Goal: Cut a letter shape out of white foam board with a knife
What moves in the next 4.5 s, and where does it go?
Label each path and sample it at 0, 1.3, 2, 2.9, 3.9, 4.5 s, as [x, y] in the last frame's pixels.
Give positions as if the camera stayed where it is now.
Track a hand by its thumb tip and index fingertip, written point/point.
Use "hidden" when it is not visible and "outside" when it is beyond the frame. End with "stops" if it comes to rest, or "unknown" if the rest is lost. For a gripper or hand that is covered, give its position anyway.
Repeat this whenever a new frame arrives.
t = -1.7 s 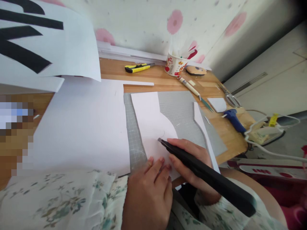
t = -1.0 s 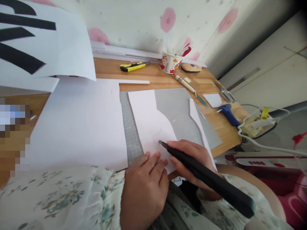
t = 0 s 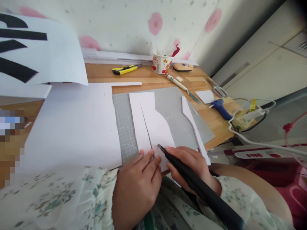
black utility knife: [199, 185] [208, 203] outside [199, 162] [203, 179] [200, 196]
left hand: [159, 172]/[161, 169] [162, 168]/[162, 163] [159, 167]/[161, 163] [152, 170]/[152, 163] [156, 178]/[159, 169] [155, 182]/[159, 169]
right hand: [173, 164]/[166, 152] [177, 174]/[171, 161] [192, 193]/[184, 181] [178, 145]/[176, 129] [166, 157]/[167, 150] [165, 164]/[165, 159]

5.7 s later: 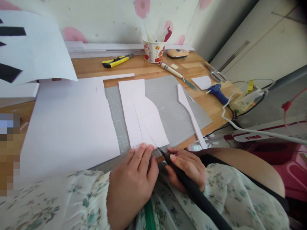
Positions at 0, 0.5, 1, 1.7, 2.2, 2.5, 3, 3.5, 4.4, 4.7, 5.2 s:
black utility knife: [194, 191] [192, 164] [187, 137] [178, 137] [163, 125] [155, 112] stops
white foam board letter piece: [141, 115] [142, 117] [139, 116] [117, 115] [116, 112] [121, 118] [116, 114] [118, 117] [114, 118] [116, 119] [116, 121]
left hand: [150, 168]/[154, 159] [145, 156]/[149, 149] [136, 145]/[139, 133] [114, 114]/[119, 103] [118, 116]/[118, 108] [121, 119]/[124, 107] [119, 122]/[124, 105] [119, 123]/[130, 108] [116, 124]/[126, 104] [118, 125]/[128, 104] [121, 127]/[129, 108]
right hand: [169, 167]/[168, 159] [179, 145]/[178, 127] [167, 123]/[166, 114] [153, 121]/[154, 108] [159, 111]/[153, 104] [144, 145]/[136, 136] [144, 145]/[137, 141] [144, 148]/[137, 144] [145, 143]/[143, 143] [146, 146]/[141, 141] [142, 141]/[143, 144]

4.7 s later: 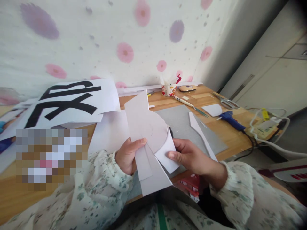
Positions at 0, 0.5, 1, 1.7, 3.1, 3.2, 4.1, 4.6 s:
black utility knife: [171, 134] [171, 134] [171, 134] [171, 134] [171, 134] [171, 134] [178, 138] [163, 147]
white foam board letter piece: [147, 137] [148, 138] [149, 140] [154, 144] [145, 136] [136, 129] [138, 135] [143, 143]
small white foam offcut: [167, 155] [168, 156] [169, 157] [171, 160] [174, 161] [183, 153] [191, 124] [191, 124]
left hand: [150, 140]/[153, 127] [151, 142]/[154, 130] [152, 143]/[156, 133] [155, 149]/[160, 141] [147, 141]/[146, 129] [140, 135]/[141, 126] [139, 135]/[140, 128] [144, 140]/[144, 141]

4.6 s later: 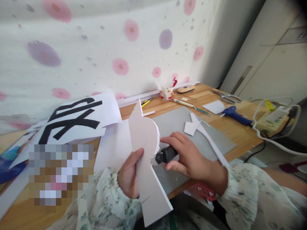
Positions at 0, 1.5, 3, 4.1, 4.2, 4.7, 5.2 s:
black utility knife: [167, 154] [168, 158] [174, 158] [176, 160] [177, 159] [178, 159] [179, 161]
white foam board letter piece: [146, 153] [148, 156] [150, 157] [151, 155] stops
left hand: [146, 149]/[147, 151] [147, 156]/[150, 155] [149, 157]/[151, 163] [150, 160]/[152, 166] [150, 161]/[153, 166] [151, 161]/[154, 166] [151, 163]/[153, 161]
right hand: [166, 173]/[160, 142] [166, 173]/[165, 150] [174, 173]/[170, 149] [177, 180]/[171, 149] [177, 177]/[172, 149] [178, 179]/[174, 151] [180, 182]/[173, 153]

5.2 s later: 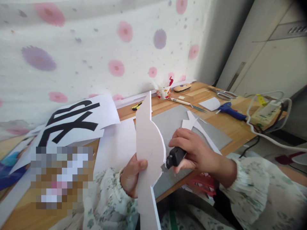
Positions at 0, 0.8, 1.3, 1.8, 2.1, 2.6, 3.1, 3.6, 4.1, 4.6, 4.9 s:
black utility knife: [175, 157] [184, 140] [178, 142] [175, 151] [171, 151] [167, 154] [168, 156] [167, 159] stops
white foam board letter piece: [150, 155] [147, 155] [148, 151] [146, 149] [147, 155] stops
left hand: [148, 160]/[151, 159] [146, 153]/[148, 155] [150, 150]/[149, 151] [148, 147]/[148, 151] [148, 148]/[149, 155] [147, 152]/[149, 160] [146, 153]/[150, 155] [147, 152]/[150, 154] [148, 153]/[151, 154] [148, 153]/[150, 155] [149, 152]/[149, 156]
right hand: [175, 177]/[170, 150] [174, 153]/[169, 142] [160, 149]/[165, 148] [170, 157]/[167, 150] [169, 160]/[166, 155] [165, 161]/[162, 159] [165, 163]/[163, 161] [164, 167]/[162, 163] [164, 168]/[161, 164] [163, 169]/[161, 165] [163, 169]/[162, 163]

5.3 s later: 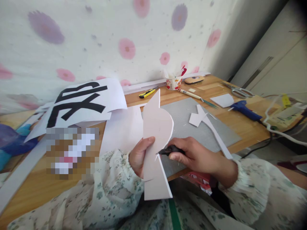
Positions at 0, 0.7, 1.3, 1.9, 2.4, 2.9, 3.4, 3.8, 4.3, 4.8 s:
black utility knife: [172, 151] [179, 146] [175, 146] [174, 150] [177, 147] [173, 150] [179, 156] [179, 146] [179, 141] [188, 140]
white foam board letter piece: [156, 140] [155, 138] [155, 138] [156, 138] [155, 138] [156, 139] [154, 137] [154, 133] [151, 127] [148, 126]
left hand: [156, 139]/[155, 141] [157, 135]/[158, 139] [157, 136]/[160, 140] [157, 138]/[163, 137] [157, 137]/[159, 143] [156, 137]/[158, 141] [157, 137]/[155, 142] [159, 136]/[155, 124] [160, 139]/[153, 128] [157, 137]/[153, 128]
right hand: [170, 157]/[167, 156] [174, 151]/[173, 149] [171, 151]/[174, 153] [169, 156]/[171, 157] [173, 152]/[173, 151] [167, 155]/[168, 155] [176, 164]/[181, 166] [174, 152]/[176, 153] [167, 150]/[176, 153] [177, 140]/[177, 137]

